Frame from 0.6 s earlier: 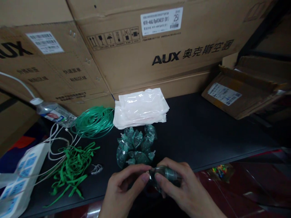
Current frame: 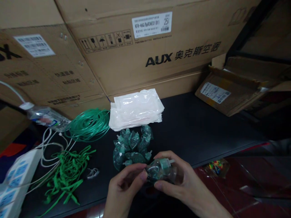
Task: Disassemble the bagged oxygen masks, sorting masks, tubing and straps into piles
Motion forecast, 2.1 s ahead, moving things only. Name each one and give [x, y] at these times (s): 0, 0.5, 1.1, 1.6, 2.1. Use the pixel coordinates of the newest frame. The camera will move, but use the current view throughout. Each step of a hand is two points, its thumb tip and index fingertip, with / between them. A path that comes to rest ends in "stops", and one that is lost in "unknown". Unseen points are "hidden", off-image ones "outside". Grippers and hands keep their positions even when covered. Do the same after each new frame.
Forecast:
translucent green oxygen mask: [161, 171] [166, 175] [167, 176] [169, 180] [172, 186]
left hand: [150, 172]/[146, 166] [152, 175]/[150, 171] [155, 177]/[151, 173] [155, 181]/[153, 176] unknown
right hand: [153, 185]/[155, 163] [155, 182]/[157, 173] [155, 180]/[160, 179] [155, 188]/[162, 182] [160, 195]/[161, 183]

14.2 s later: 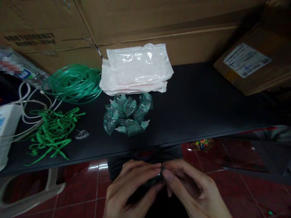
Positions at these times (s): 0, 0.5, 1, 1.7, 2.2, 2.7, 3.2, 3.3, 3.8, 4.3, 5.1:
translucent green oxygen mask: [155, 179] [160, 172] [160, 169] [166, 164] [158, 164] [156, 164] [160, 164] [159, 164] [160, 174] [162, 180] [161, 187]
metal nose clip: [160, 173] [158, 170] [162, 167] [165, 164] [168, 161] [164, 160] [164, 158] [164, 158] [161, 163] [162, 170] [161, 170]
left hand: [157, 183]/[161, 176] [157, 181]/[163, 167] [153, 176]/[166, 164] [155, 172]/[170, 159] [161, 161]/[166, 159] [160, 160]/[164, 157] [162, 158]/[164, 156] [161, 155]/[162, 155] [160, 155]/[158, 154] [161, 167]/[160, 162] [156, 171]/[161, 167]
right hand: [162, 173]/[161, 182] [163, 172]/[163, 169] [165, 167]/[161, 165] [167, 162]/[164, 172] [171, 161]/[163, 162] [166, 160]/[159, 159] [168, 160]/[160, 162] [168, 163]/[158, 161] [160, 171]/[157, 171] [162, 173]/[158, 180] [166, 171]/[153, 190]

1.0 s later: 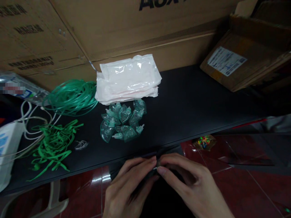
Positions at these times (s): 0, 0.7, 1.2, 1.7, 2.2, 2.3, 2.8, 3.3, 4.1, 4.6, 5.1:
translucent green oxygen mask: [154, 170] [159, 165] [150, 165] [149, 165] [152, 165] [152, 165] [152, 174] [155, 180] [153, 186] stops
metal nose clip: [155, 168] [157, 165] [159, 162] [156, 161] [156, 159] [156, 159] [153, 164] [155, 171] [153, 171] [152, 173] [151, 173]
left hand: [149, 178]/[157, 164] [150, 174]/[161, 159] [154, 162]/[159, 160] [153, 161]/[156, 158] [155, 159]/[157, 158] [154, 157]/[155, 157] [151, 157]/[150, 156] [154, 168]/[152, 163] [150, 173]/[153, 168] [149, 173]/[150, 168] [147, 175]/[150, 168]
right hand: [157, 167]/[154, 166] [158, 162]/[156, 172] [160, 161]/[153, 162] [157, 160]/[150, 160] [159, 160]/[151, 163] [158, 164]/[149, 162] [153, 172]/[149, 172] [155, 174]/[151, 181] [156, 170]/[146, 190] [156, 168]/[147, 190] [154, 168]/[150, 191]

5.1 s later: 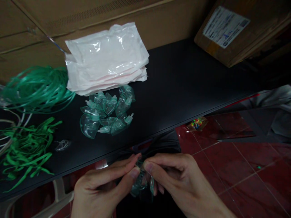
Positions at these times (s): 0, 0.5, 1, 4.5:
translucent green oxygen mask: [142, 182] [139, 189] [143, 183] [143, 112]
metal nose clip: [140, 169] [136, 174] [139, 176] hidden
left hand: [137, 170]/[138, 163] [134, 173]/[131, 167] [135, 168]/[134, 160] outside
right hand: [142, 164]/[140, 189] [138, 174]/[131, 191] [144, 176]/[132, 187] [162, 105]/[162, 105]

